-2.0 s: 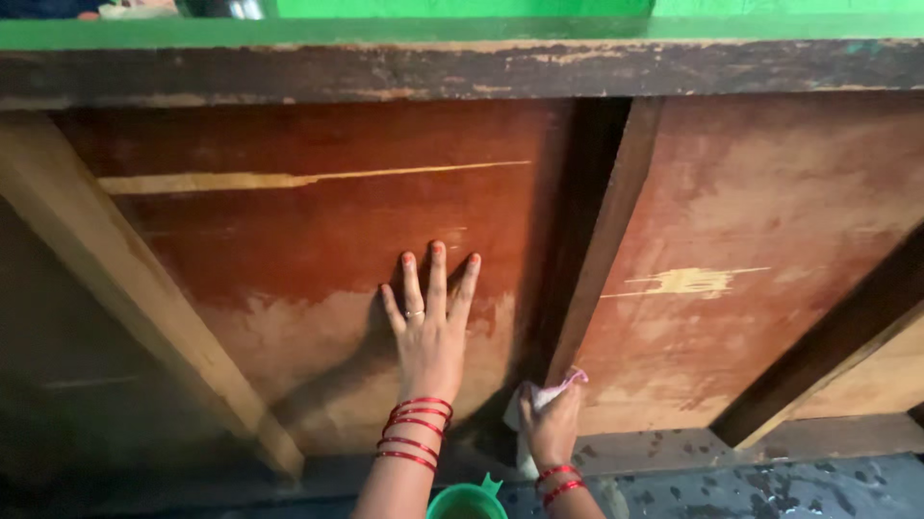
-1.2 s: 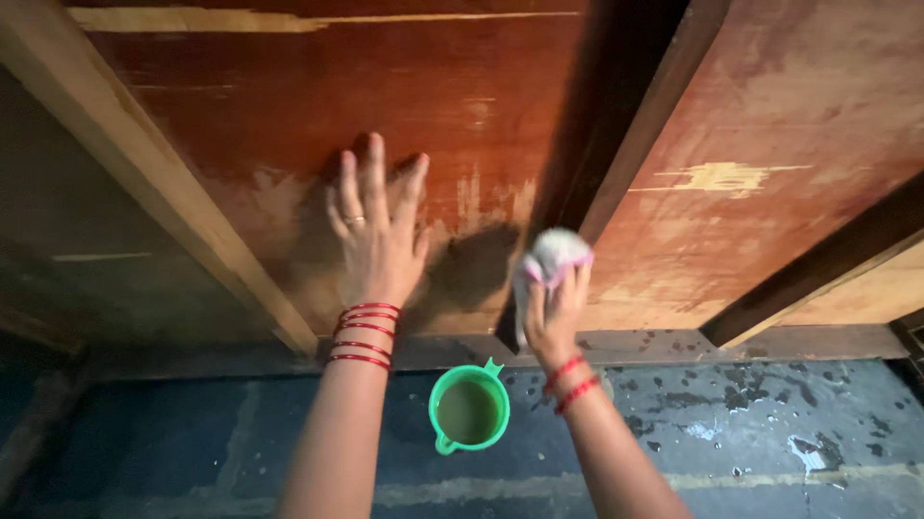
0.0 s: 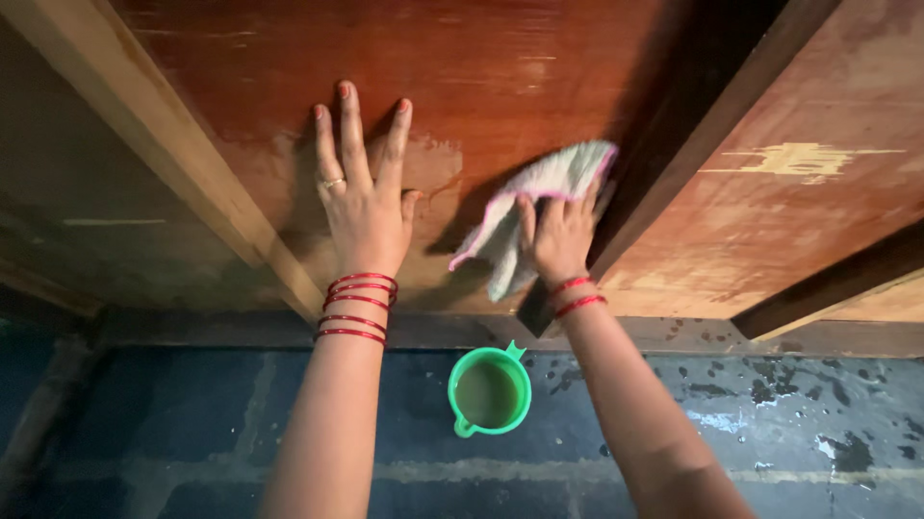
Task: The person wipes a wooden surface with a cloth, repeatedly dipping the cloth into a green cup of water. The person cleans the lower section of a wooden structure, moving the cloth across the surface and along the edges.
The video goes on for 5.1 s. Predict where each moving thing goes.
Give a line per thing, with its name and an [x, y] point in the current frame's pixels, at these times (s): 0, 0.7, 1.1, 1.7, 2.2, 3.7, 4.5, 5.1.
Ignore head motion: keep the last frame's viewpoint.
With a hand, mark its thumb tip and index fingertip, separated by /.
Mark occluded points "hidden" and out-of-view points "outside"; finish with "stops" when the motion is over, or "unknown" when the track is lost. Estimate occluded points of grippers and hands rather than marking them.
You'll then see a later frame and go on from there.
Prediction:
white cloth with pink edging: [537, 206] [483, 167] [463, 248] [428, 136] [422, 183] [260, 187] [330, 242] [323, 195]
left hand: [416, 196]/[404, 102] [398, 165]/[398, 107] [393, 174]/[401, 118] [346, 130]/[321, 47] [347, 139]/[322, 122] [303, 153]/[259, 117] [335, 199]/[280, 202] [364, 145]/[295, 123]
right hand: [521, 202]/[553, 183] [441, 172]/[460, 147] [452, 255]/[432, 227] [383, 135]/[392, 105] [393, 192]/[376, 152] [359, 30]/outside [368, 48]/outside [377, 55]/outside

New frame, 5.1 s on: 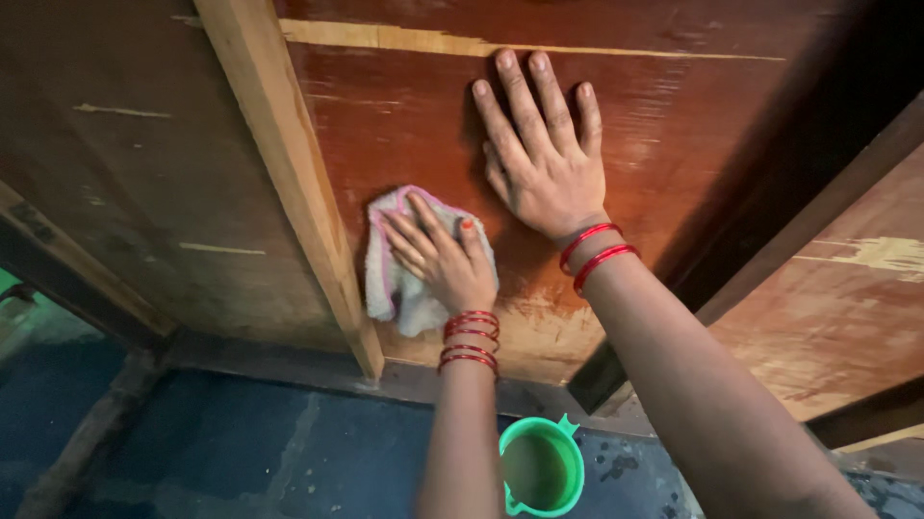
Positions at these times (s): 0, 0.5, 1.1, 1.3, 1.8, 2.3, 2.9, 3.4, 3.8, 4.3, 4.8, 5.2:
white cloth with pink edging: [423, 259] [445, 311] [441, 291] [437, 290] [405, 267] [462, 336] [521, 323] [544, 328] [571, 349] [614, 361] [696, 304] [664, 345]
left hand: [468, 216]/[408, 193] [484, 288]/[438, 266] [481, 259]/[430, 235] [468, 255]/[414, 235] [442, 230]/[377, 210] [466, 308]/[420, 314] [494, 305]/[487, 303] [514, 336]/[504, 315] [561, 347]/[543, 327] [599, 365]/[602, 350] [651, 333]/[668, 298] [642, 368]/[650, 338]
right hand: [500, 141]/[485, 85] [497, 150]/[482, 91] [498, 149]/[483, 97] [501, 152]/[481, 94] [499, 217]/[486, 168] [517, 303]/[499, 269] [552, 341]/[561, 334] [550, 342]/[562, 321] [576, 357]/[591, 346] [608, 368]/[625, 354] [662, 315]/[698, 302] [611, 351]/[639, 328]

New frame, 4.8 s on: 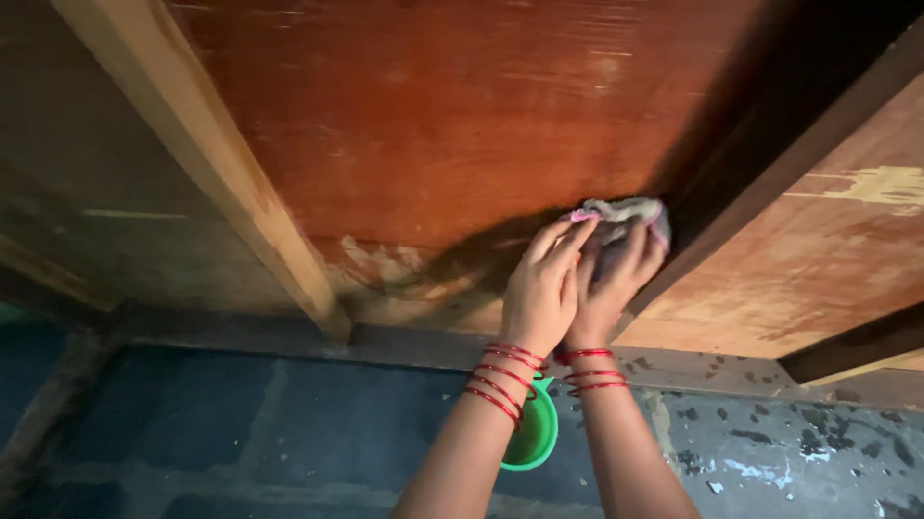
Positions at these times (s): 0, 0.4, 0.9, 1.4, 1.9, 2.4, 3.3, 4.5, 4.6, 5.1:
white cloth with pink edging: [624, 229] [599, 275] [561, 279] [460, 242] [428, 263] [392, 266] [355, 238] [506, 318] [523, 328] [454, 364]
green plastic cup: [521, 425] [521, 425] [521, 425] [521, 425] [521, 425] [521, 425] [521, 425] [521, 425] [521, 425] [463, 411]
left hand: [574, 261]/[590, 223] [572, 300]/[581, 268] [545, 300]/[542, 264] [463, 250]/[445, 240] [409, 245]/[395, 242] [385, 262]/[370, 250] [336, 254]/[324, 228] [465, 320]/[459, 313] [502, 377]/[470, 351] [430, 385]/[429, 366]
right hand: [594, 244]/[631, 229] [550, 286]/[578, 261] [541, 288]/[559, 281] [462, 269]/[467, 249] [436, 274]/[434, 255] [405, 281]/[405, 266] [363, 258]/[355, 242] [526, 290]/[529, 291] [551, 290]/[551, 291] [452, 392]/[448, 380]

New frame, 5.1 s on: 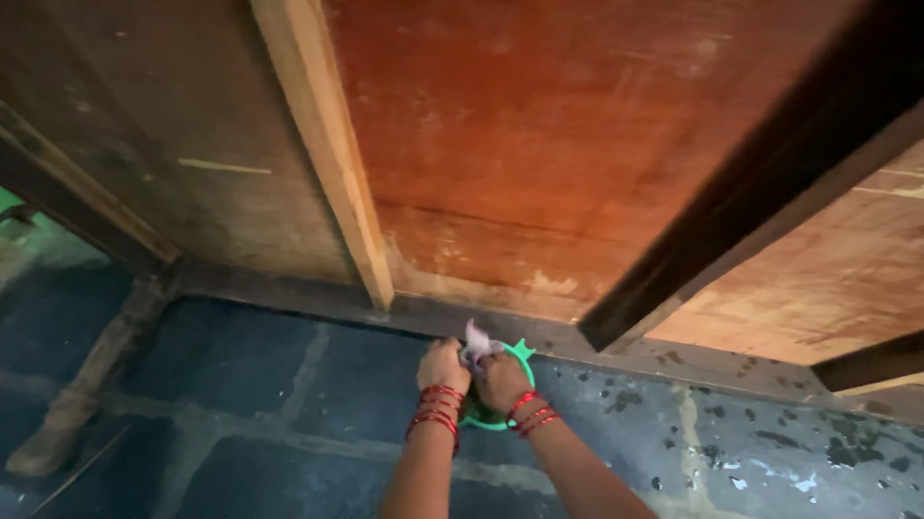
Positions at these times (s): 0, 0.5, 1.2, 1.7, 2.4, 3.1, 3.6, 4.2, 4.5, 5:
white cloth with pink edging: [481, 349] [451, 374] [446, 379] [442, 380] [464, 344] [296, 74] [331, 177] outside outside outside
green plastic cup: [494, 385] [439, 376] [431, 383] [424, 380] [379, 385] stops
left hand: [459, 366]/[458, 348] [423, 363]/[418, 350] [423, 369]/[423, 361] [426, 370]/[425, 361] [436, 353]/[424, 320] [282, 82]/[227, 38] [343, 169]/[281, 153] outside outside outside
right hand: [477, 375]/[474, 364] [439, 404]/[448, 372] [443, 381]/[438, 371] [434, 379]/[438, 378] [476, 328]/[474, 318] [372, 9]/outside [402, 20]/outside [373, 6]/outside [369, 9]/outside [371, 11]/outside

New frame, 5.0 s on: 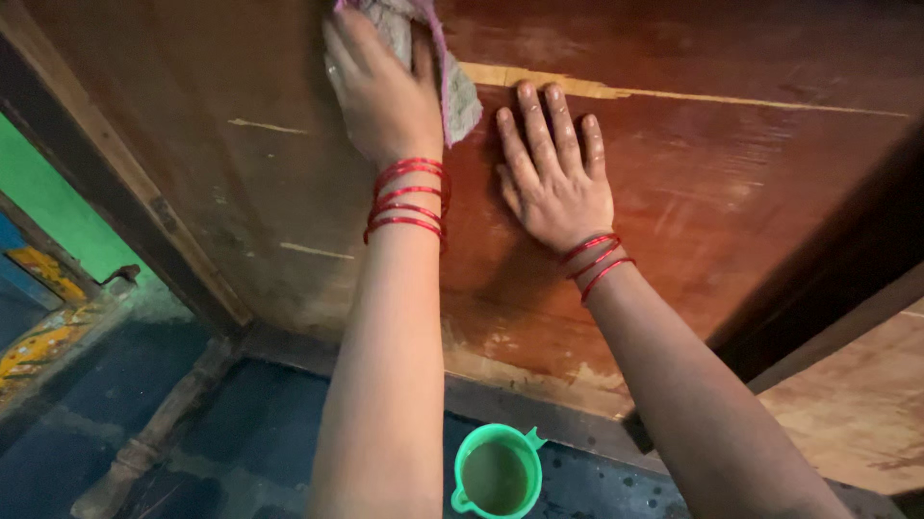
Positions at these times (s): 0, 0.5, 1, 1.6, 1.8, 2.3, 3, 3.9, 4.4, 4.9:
white cloth with pink edging: [422, 69] [416, 145] [418, 204] [429, 253] [434, 266] [441, 316] [452, 333] [448, 393] [441, 357] [433, 377]
left hand: [416, 39]/[335, 5] [394, 149]/[364, 116] [397, 205]/[372, 182] [410, 251]/[389, 231] [417, 264]/[397, 244] [448, 309]/[416, 290] [455, 332]/[419, 312] [454, 376]/[444, 376] [447, 355]/[415, 339] [438, 375]/[418, 358]
right hand: [505, 163]/[506, 107] [512, 165]/[510, 114] [508, 171]/[509, 119] [519, 172]/[503, 131] [497, 194]/[460, 153] [437, 214]/[409, 134] [452, 216]/[426, 142] [452, 276]/[453, 225] [470, 388]/[467, 377] [435, 385]/[435, 377]

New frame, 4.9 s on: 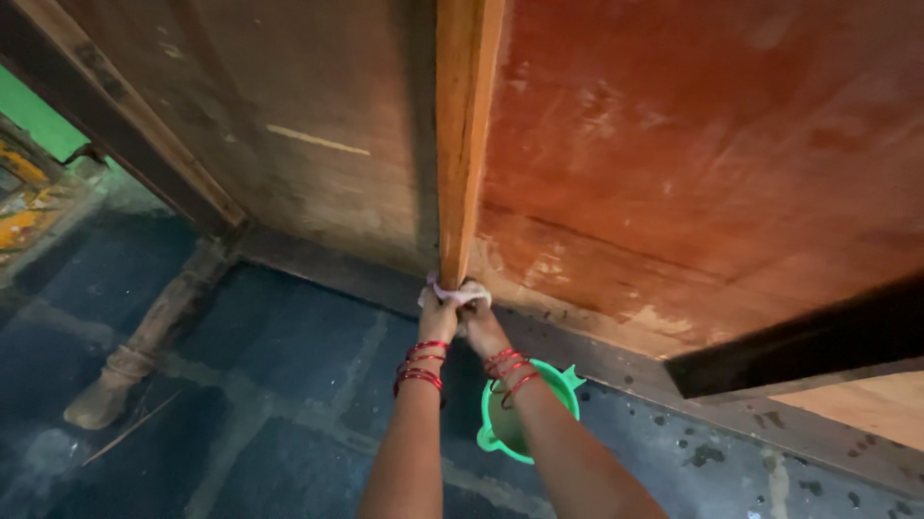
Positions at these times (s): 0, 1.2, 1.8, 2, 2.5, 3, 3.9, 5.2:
white cloth with pink edging: [455, 294] [451, 306] [519, 325] [563, 334] [518, 254] [505, 312] [682, 334] [580, 302]
left hand: [462, 293]/[438, 272] [463, 315]/[433, 303] [539, 336]/[530, 335] [547, 332]/[544, 328] [503, 207]/[441, 185] [487, 207]/[430, 185] [666, 262]/[673, 132] [618, 224]/[595, 184]
right hand: [457, 303]/[457, 295] [465, 327]/[466, 306] [534, 349]/[533, 332] [571, 339]/[583, 337] [512, 264]/[520, 236] [500, 319]/[492, 298] [654, 328]/[686, 310] [524, 324]/[529, 286]

